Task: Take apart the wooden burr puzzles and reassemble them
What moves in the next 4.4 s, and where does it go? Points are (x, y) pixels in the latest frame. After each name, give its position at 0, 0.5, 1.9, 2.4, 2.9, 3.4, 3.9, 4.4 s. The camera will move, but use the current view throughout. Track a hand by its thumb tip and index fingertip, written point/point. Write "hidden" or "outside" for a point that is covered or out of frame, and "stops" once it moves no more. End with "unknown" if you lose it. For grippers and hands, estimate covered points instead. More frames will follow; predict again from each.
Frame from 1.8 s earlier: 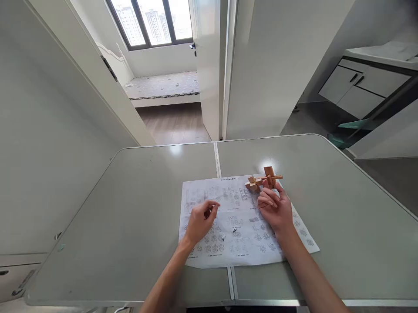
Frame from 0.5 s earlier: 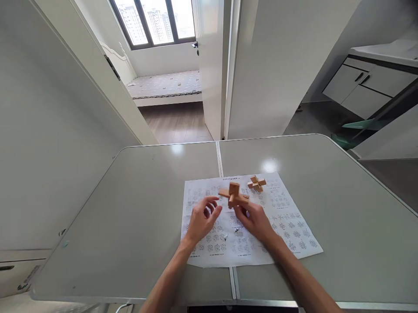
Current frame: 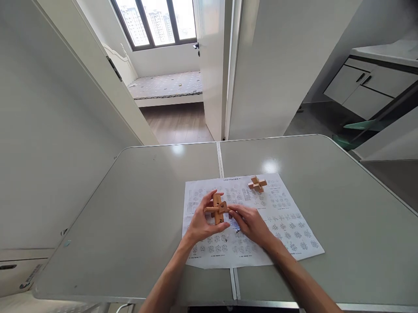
notched flat wooden puzzle slat: (219, 209) (220, 212) (223, 209) (221, 208) (223, 211) (213, 208) (205, 204) (206, 207)
slotted flat wooden puzzle slat: (218, 210) (220, 212) (223, 211) (222, 209) (223, 204) (229, 195) (226, 200) (222, 209)
notched flat wooden puzzle slat: (221, 209) (222, 212) (222, 210) (226, 208) (228, 205) (232, 196) (230, 200) (226, 208)
left hand: (229, 224)/(219, 192) (233, 229)/(221, 197) (235, 232)/(221, 195) (232, 228)/(221, 195) (230, 222)/(228, 208) (214, 203)/(217, 203) (206, 198)/(202, 189) (221, 218)/(210, 188)
right hand: (229, 215)/(223, 208) (230, 214)/(226, 213) (235, 204)/(238, 217) (236, 202)/(240, 215) (237, 200)/(242, 214) (244, 195)/(247, 208) (242, 198)/(246, 211) (237, 203)/(243, 216)

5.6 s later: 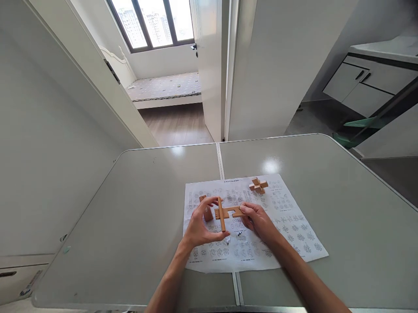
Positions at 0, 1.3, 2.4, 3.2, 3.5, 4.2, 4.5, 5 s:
notched flat wooden puzzle slat: (207, 210) (207, 210) (207, 210) (207, 210) (205, 213) (195, 209) (190, 207) (184, 204)
slotted flat wooden puzzle slat: (221, 215) (220, 215) (218, 215) (211, 209) (211, 206) (193, 200) stops
notched flat wooden puzzle slat: (229, 212) (233, 211) (233, 211) (224, 202) (219, 204) (198, 195) stops
left hand: (229, 234)/(220, 199) (228, 233)/(218, 200) (228, 235)/(221, 199) (214, 218)/(211, 196) (219, 221)/(211, 192) (203, 201)/(197, 185) (202, 201)/(201, 189) (220, 216)/(217, 222)
right hand: (239, 205)/(247, 220) (240, 205)/(249, 218) (240, 205)/(249, 219) (233, 209)/(235, 216) (233, 212)/(228, 207) (232, 217)/(224, 211) (233, 214)/(226, 214) (236, 211)/(230, 212)

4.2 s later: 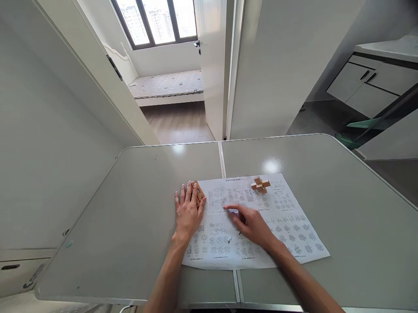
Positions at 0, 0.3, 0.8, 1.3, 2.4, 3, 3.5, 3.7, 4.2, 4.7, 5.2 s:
notched flat wooden puzzle slat: (197, 206) (193, 204) (186, 201) stops
light wooden block cross puzzle: (261, 186) (261, 186) (261, 186) (261, 186) (262, 185) (263, 186) (243, 193) (229, 207) (224, 214) (224, 216) (225, 218)
left hand: (204, 199)/(198, 183) (204, 199)/(203, 186) (221, 214)/(218, 219) (219, 211)/(215, 217) (225, 219)/(222, 222) (225, 219)/(222, 222) (225, 215)/(222, 217) (226, 218)/(222, 203) (227, 225)/(225, 207) (227, 232)/(228, 207) (228, 235)/(227, 209)
right hand: (233, 215)/(225, 209) (234, 212)/(227, 212) (237, 209)/(231, 211) (238, 208)/(233, 210) (264, 187)/(257, 186) (262, 189)/(261, 189) (242, 199)/(236, 208) (230, 214)/(233, 227) (228, 222)/(231, 230) (229, 224)/(227, 230) (227, 228)/(222, 223)

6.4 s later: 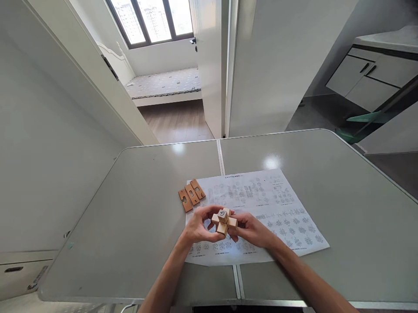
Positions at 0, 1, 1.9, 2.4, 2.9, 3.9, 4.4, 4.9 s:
light wooden block cross puzzle: (224, 221) (225, 224) (225, 230) (224, 219) (225, 213) (222, 210) (214, 204) (234, 201)
left hand: (222, 237)/(230, 213) (231, 243)/(235, 217) (227, 249)/(235, 222) (227, 236)/(231, 212) (232, 225)/(228, 202) (229, 221)/(224, 200) (203, 197)/(224, 213) (219, 207)/(219, 223)
right hand: (226, 231)/(227, 239) (225, 232)/(231, 247) (229, 237)/(231, 247) (225, 225)/(226, 234) (230, 215)/(225, 216) (226, 214)/(224, 216) (225, 220)/(230, 198) (240, 201)/(231, 207)

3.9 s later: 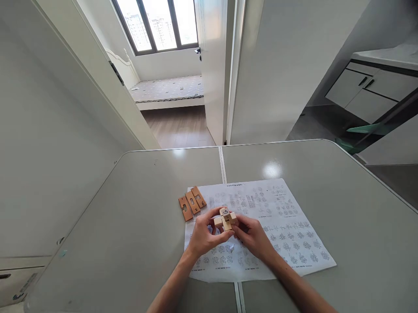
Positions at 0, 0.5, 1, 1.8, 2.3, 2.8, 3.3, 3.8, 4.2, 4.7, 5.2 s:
light wooden block cross puzzle: (225, 220) (217, 214) (237, 212) (230, 221) (225, 217) stops
left hand: (232, 233)/(227, 210) (206, 207)/(227, 224) (222, 218)/(222, 234) (238, 235)/(229, 209) (233, 229)/(226, 208) (232, 230)/(226, 210) (234, 228)/(225, 212) (234, 228)/(224, 207) (233, 226)/(224, 204) (236, 230)/(228, 206) (235, 230)/(228, 207)
right hand: (229, 225)/(227, 227) (228, 231)/(233, 208) (244, 212)/(234, 218) (241, 217)/(224, 215) (231, 223)/(225, 225) (231, 225)/(225, 228) (230, 224)/(226, 227) (230, 221)/(225, 221) (239, 210)/(227, 208) (237, 216)/(226, 214) (234, 220)/(228, 217)

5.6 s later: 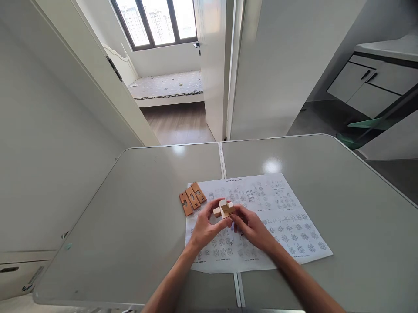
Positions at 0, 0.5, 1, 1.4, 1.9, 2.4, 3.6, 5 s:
light wooden block cross puzzle: (224, 209) (224, 211) (223, 209) (224, 210) (222, 211) (222, 210) (226, 214) (222, 218)
left hand: (230, 218)/(226, 200) (231, 219)/(225, 202) (230, 219)/(224, 200) (233, 221)/(223, 201) (231, 221)/(220, 201) (231, 221)/(221, 200) (234, 222)/(228, 203) (230, 226)/(231, 212)
right hand: (231, 215)/(226, 214) (232, 215)/(226, 217) (231, 214)/(225, 214) (231, 213)/(226, 214) (231, 213)/(224, 213) (235, 211)/(228, 204) (234, 211)/(223, 205) (229, 228)/(229, 220)

